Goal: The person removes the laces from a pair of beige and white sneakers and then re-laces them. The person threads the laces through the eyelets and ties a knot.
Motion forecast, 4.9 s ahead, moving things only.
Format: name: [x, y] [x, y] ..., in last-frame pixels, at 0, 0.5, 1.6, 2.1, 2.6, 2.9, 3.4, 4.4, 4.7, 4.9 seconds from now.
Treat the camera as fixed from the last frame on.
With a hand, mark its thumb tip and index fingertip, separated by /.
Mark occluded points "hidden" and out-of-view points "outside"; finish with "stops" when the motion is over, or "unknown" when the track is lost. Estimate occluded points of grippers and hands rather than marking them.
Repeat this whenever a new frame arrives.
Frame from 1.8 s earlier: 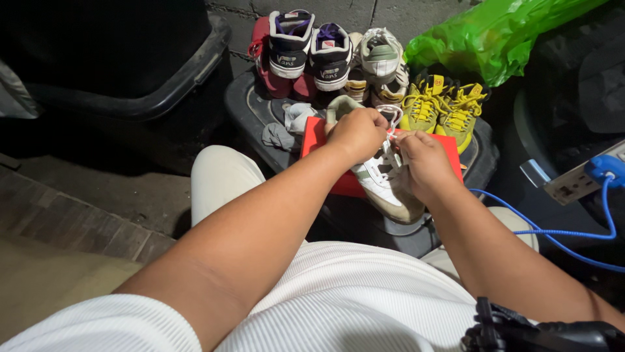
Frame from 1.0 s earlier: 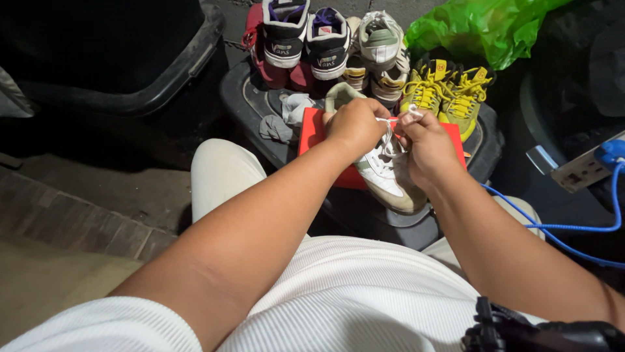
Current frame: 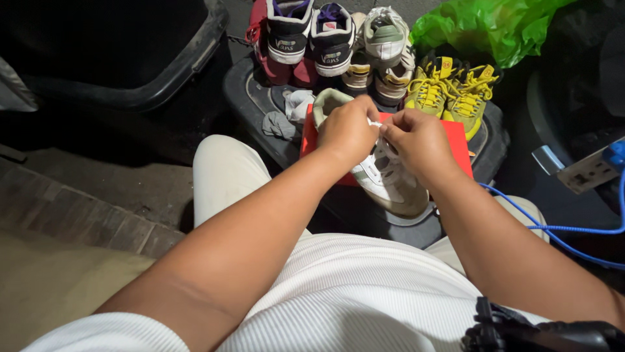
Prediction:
white shoelace: [378, 129] [375, 143] [378, 147] [381, 143] [379, 147] [378, 148] [380, 144] stops
left hand: [376, 129]/[371, 120] [369, 127]/[363, 101] [370, 128]/[362, 100] [371, 127]/[363, 96] stops

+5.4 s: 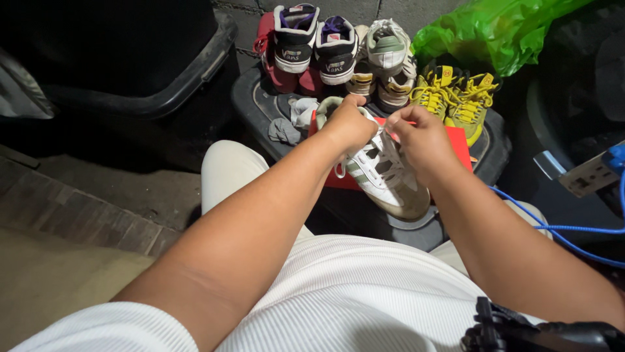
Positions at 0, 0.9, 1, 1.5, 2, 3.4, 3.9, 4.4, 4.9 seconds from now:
white shoelace: [384, 143] [412, 126] [417, 126] [405, 129] [374, 136] [374, 131] [388, 118] [391, 122] [396, 123]
left hand: [374, 130]/[363, 99] [363, 124]/[360, 99] [364, 123]/[359, 99] [369, 136]/[375, 115] [373, 132]/[373, 125] [376, 125]/[377, 119] stops
right hand: [390, 118]/[390, 121] [507, 106]/[496, 105] [526, 108]/[517, 104] [472, 101]/[468, 89] [373, 136]/[379, 131] [375, 125]/[380, 123] [424, 102]/[412, 117] [417, 112]/[417, 113] [426, 107]/[414, 111]

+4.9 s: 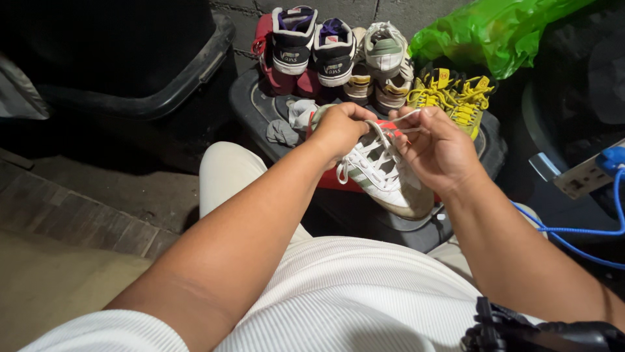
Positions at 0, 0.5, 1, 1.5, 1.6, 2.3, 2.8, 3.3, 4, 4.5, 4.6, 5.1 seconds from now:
white shoelace: [395, 125] [386, 145] [378, 145] [385, 150] [385, 149] [392, 144] [400, 143] [404, 124] [388, 136] stops
left hand: [370, 127]/[375, 120] [370, 131]/[377, 125] [370, 122]/[371, 123] [372, 131]/[380, 126] [371, 130]/[379, 124] [372, 131]/[374, 124] [400, 134]/[398, 126] [397, 123]/[392, 124] [394, 117]/[389, 129] [393, 126]/[389, 131] [389, 130]/[385, 134] [388, 131]/[389, 131]
right hand: [425, 110]/[414, 114] [416, 111]/[417, 122] [375, 145]/[383, 144] [391, 136]/[388, 140] [399, 133]/[396, 136] [420, 117]/[421, 120] [415, 107]/[417, 112] [469, 94]/[469, 91] [389, 130]/[389, 111] [398, 128]/[402, 131] stops

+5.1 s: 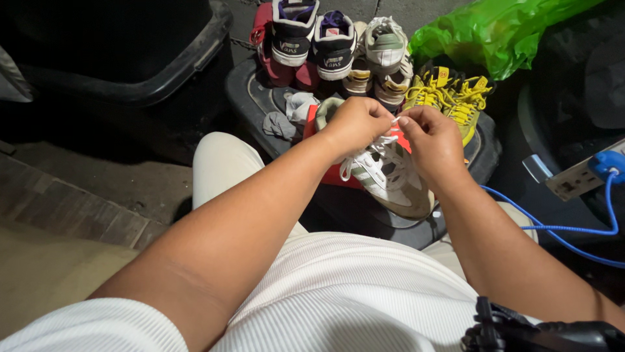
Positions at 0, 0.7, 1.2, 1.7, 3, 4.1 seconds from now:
left hand: [390, 124]/[391, 124] [392, 122]/[385, 120] [396, 123]/[387, 122] [397, 123]/[386, 125] [363, 128]/[361, 130] [371, 112]/[373, 130]
right hand: [402, 120]/[400, 121] [402, 118]/[406, 111] [400, 118]/[402, 116] [397, 120]/[394, 120] [396, 126]/[389, 118] [424, 121]/[421, 129]

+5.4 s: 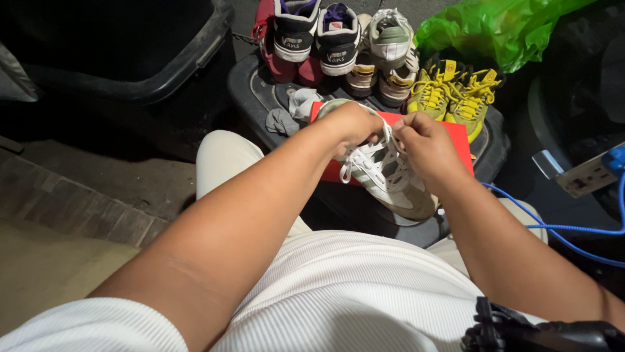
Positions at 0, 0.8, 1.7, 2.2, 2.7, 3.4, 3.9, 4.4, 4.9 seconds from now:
white shoelace: [390, 147] [388, 145] [387, 134] [385, 140] [390, 139] [390, 139] [389, 137] [367, 146] [365, 143]
left hand: [383, 129]/[380, 137] [379, 129]/[377, 122] [383, 131]/[370, 126] [384, 129]/[374, 125] [390, 120]/[382, 116] [388, 119]/[377, 117] [389, 122]/[372, 118] [369, 104]/[370, 87] [372, 102]/[373, 108]
right hand: [397, 127]/[395, 131] [391, 124]/[391, 129] [388, 135]/[393, 126] [397, 123]/[398, 119] [399, 123]/[400, 119] [398, 123]/[400, 116] [397, 125]/[397, 120] [392, 129]/[386, 121] [387, 131]/[386, 132]

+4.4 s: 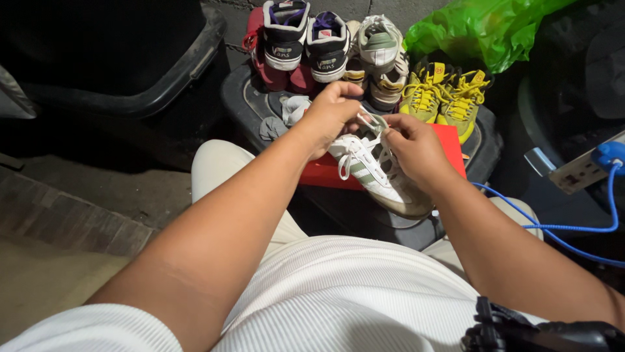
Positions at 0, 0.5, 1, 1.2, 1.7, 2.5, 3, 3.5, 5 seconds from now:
white shoelace: [360, 150] [358, 147] [358, 144] [356, 145] [387, 131] [393, 138] [402, 138] [376, 145] [443, 103]
left hand: [360, 108]/[361, 91] [363, 106]/[364, 112] [367, 102]/[379, 94] [348, 118]/[354, 116] [389, 118]/[374, 98] [382, 131]/[371, 129] [374, 130]/[369, 127] [368, 130]/[376, 124] [419, 123]/[420, 117]
right hand: [384, 131]/[378, 124] [379, 134]/[379, 134] [380, 134]/[380, 136] [379, 135]/[381, 136] [406, 119]/[404, 118] [410, 127]/[409, 132] [447, 132]/[443, 136] [384, 133]/[385, 118] [507, 58]/[498, 59]

